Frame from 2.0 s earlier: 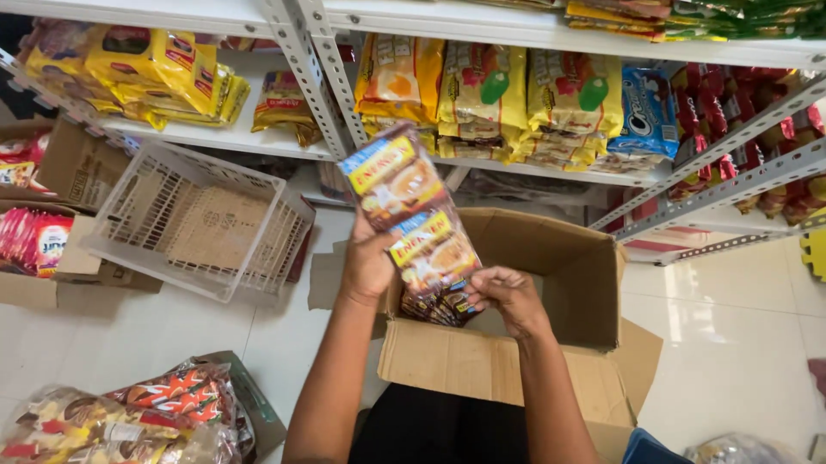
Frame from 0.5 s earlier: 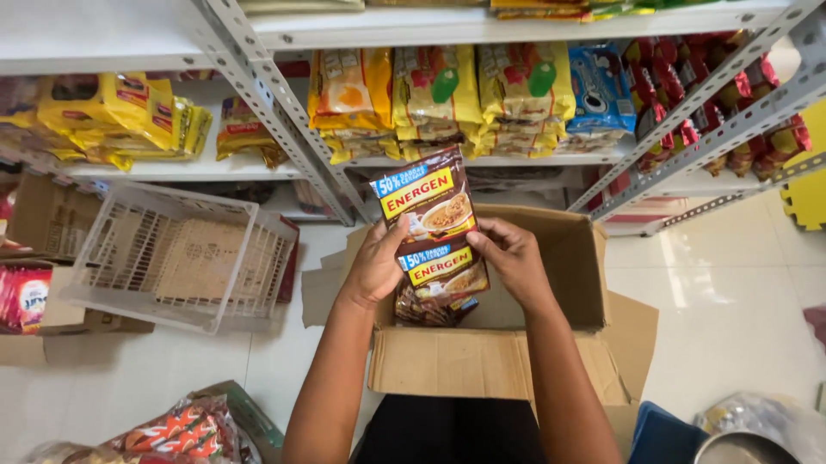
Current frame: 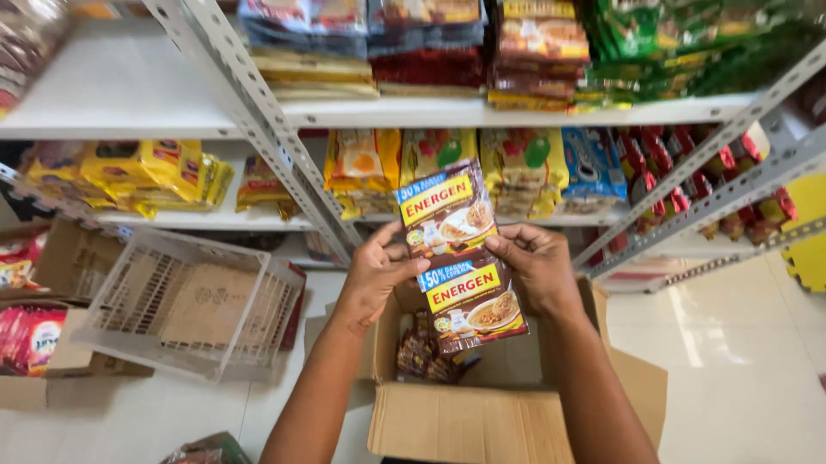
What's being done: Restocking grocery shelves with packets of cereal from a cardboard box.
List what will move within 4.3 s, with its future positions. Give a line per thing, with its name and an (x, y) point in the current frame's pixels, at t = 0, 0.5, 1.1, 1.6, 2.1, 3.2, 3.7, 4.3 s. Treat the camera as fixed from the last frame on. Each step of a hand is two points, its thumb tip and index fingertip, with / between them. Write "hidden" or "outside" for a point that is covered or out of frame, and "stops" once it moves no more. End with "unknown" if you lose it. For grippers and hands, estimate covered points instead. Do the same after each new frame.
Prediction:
brown Energen cereal twin packet: (461, 255) (457, 31) (442, 1) outside hidden hidden hidden hidden
left hand: (425, 263)/(413, 219) (406, 44)/outside outside outside unknown
right hand: (490, 239)/(484, 237) (497, 2)/(504, 15) outside outside (535, 67)/(528, 59) (470, 357)/(471, 354) (423, 344)/(433, 328) (421, 337)/(429, 331)

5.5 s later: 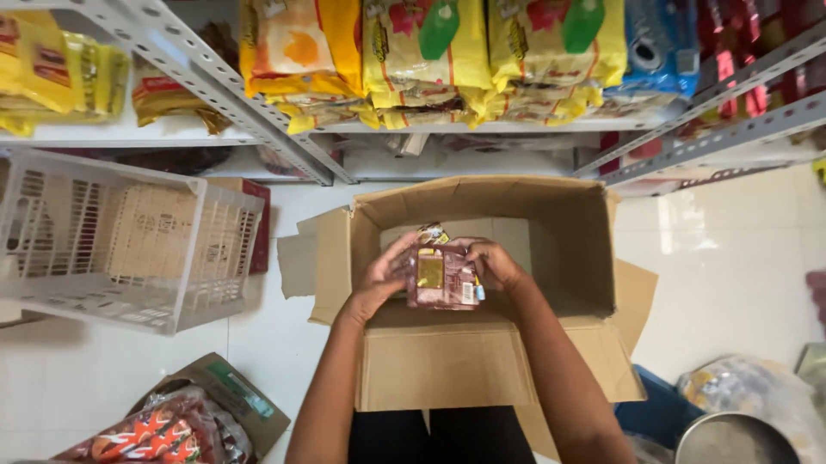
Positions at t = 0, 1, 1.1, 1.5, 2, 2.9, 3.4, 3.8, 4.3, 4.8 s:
brown Energen cereal twin packet: (443, 275) (463, 243) (462, 246) (439, 237) (417, 227) (472, 298) (456, 303) (434, 307) (395, 229) (382, 159)
left hand: (409, 271)/(411, 235) (413, 242)/(438, 218) (414, 241)/(437, 211) (403, 250)/(437, 217) (367, 248)/(401, 206) (415, 311)/(385, 225) (458, 346)/(438, 241) (436, 341)/(417, 232) (409, 273)/(334, 186) (354, 215)/(209, 3)
right hand: (467, 255)/(447, 252) (420, 261)/(439, 211) (405, 265)/(419, 213) (488, 179)/(502, 140) (436, 256)/(467, 208) (481, 299)/(489, 269) (451, 219)/(477, 193) (525, 121)/(530, 130) (443, 283)/(439, 270) (468, 146)/(444, 136)

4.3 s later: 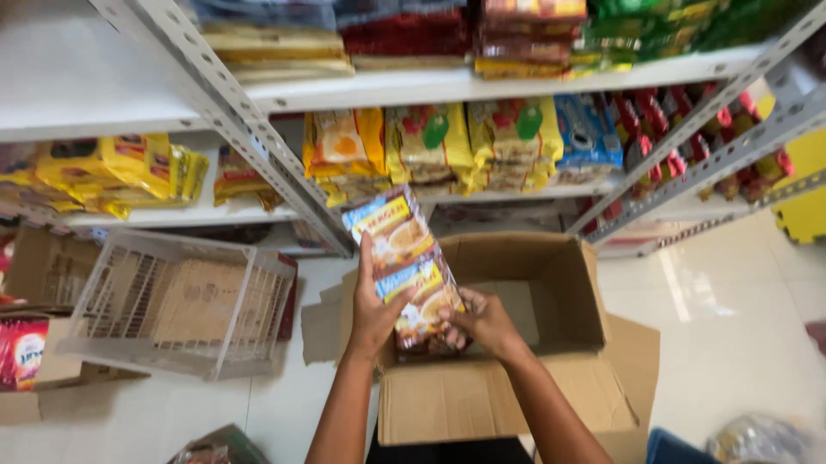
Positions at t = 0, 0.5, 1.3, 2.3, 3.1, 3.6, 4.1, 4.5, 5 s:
brown Energen cereal twin packet: (407, 267) (401, 200) outside outside hidden hidden hidden hidden hidden
left hand: (416, 290)/(367, 234) (388, 220)/(334, 133) outside outside (419, 254)/(418, 246) (418, 319)/(412, 317) (430, 318)/(426, 313) (430, 321)/(426, 316) (424, 319)/(437, 328)
right hand: (442, 312)/(440, 306) (447, 196)/(435, 194) outside outside (478, 273)/(481, 275) (482, 333)/(483, 329) (453, 331)/(469, 303) (449, 327)/(465, 315) (463, 313)/(469, 303)

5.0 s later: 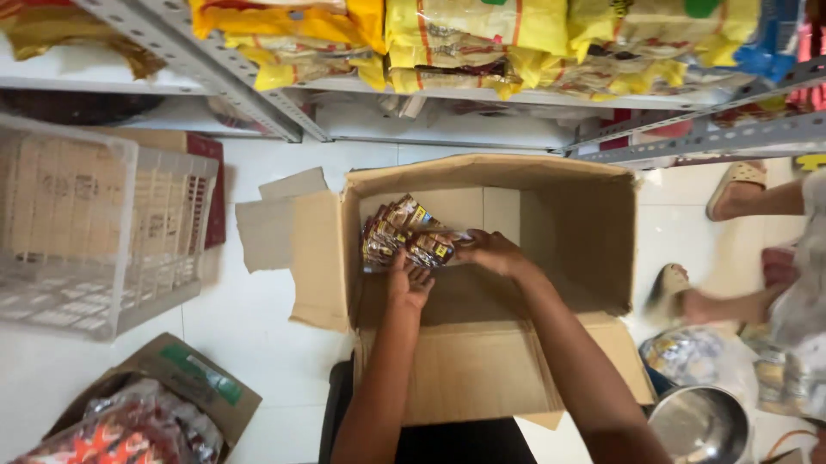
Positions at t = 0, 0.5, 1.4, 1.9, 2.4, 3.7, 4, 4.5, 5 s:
brown Energen cereal twin packet: (434, 247) (453, 253) (440, 218) (536, 272) (499, 266) (471, 247) (472, 234) (402, 127) hidden
left hand: (400, 249)/(415, 254) (425, 242)/(457, 229) (400, 247)/(400, 208) (448, 289)/(418, 220) (495, 302)/(496, 240) (470, 235)/(471, 218) (469, 235)/(454, 176) (340, 122)/(311, 12) unknown
right hand: (456, 258)/(462, 238) (460, 318)/(498, 262) (511, 258)/(499, 249) (558, 299)/(568, 283) (621, 206)/(562, 189) (516, 244)/(499, 226) (495, 249)/(483, 228) (529, 238)/(505, 213) unknown

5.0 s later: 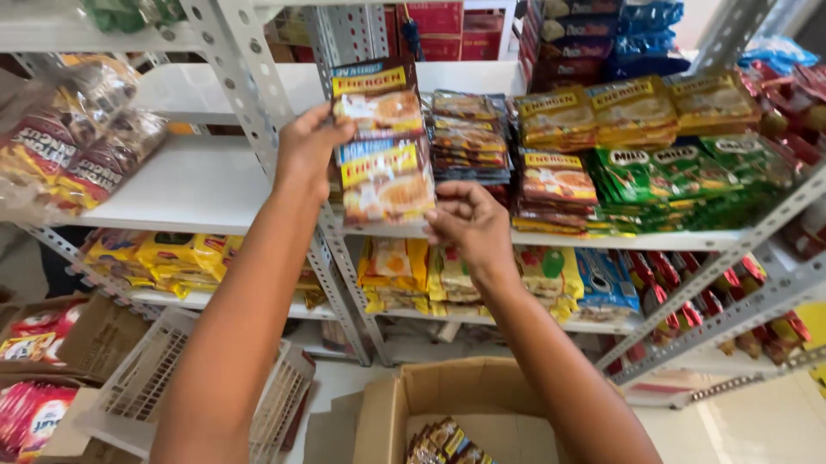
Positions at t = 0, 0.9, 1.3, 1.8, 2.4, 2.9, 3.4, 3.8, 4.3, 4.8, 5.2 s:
brown Energen cereal twin packet: (382, 142) (390, 120) (389, 132) (390, 145) stops
brown Energen cereal twin packet: hidden hidden hidden hidden outside outside outside outside (481, 457) outside outside
left hand: (354, 127)/(348, 102) (365, 97)/(362, 98) (368, 110)/(368, 109) (359, 107)/(361, 101) (450, 428)/(456, 419) outside outside outside (430, 430)/(426, 422) (503, 454)/(512, 447) (480, 445)/(490, 448)
right hand: (431, 212)/(438, 195) (379, 180)/(411, 157) (385, 174)/(404, 156) (421, 247)/(425, 214) outside outside outside outside outside/(492, 460) (539, 402)/(546, 386) outside/(511, 458)

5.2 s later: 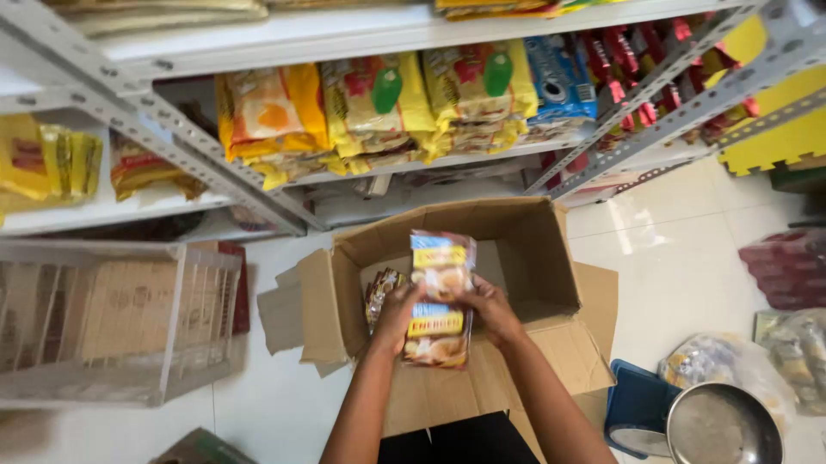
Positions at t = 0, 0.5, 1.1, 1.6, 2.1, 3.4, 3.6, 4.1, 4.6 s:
brown Energen cereal twin packet: (439, 299) (441, 299) (431, 301) (403, 268) (220, 18) outside outside hidden hidden
left hand: (420, 282)/(431, 278) (439, 305)/(438, 292) (425, 303)/(414, 266) (363, 267)/(369, 250) outside outside outside (353, 197)/(360, 193) (416, 300)/(419, 296)
right hand: (464, 287)/(453, 280) (466, 271)/(453, 273) (449, 275)/(437, 274) (434, 261)/(422, 255) outside outside outside (416, 186)/(425, 189) (456, 292)/(461, 294)

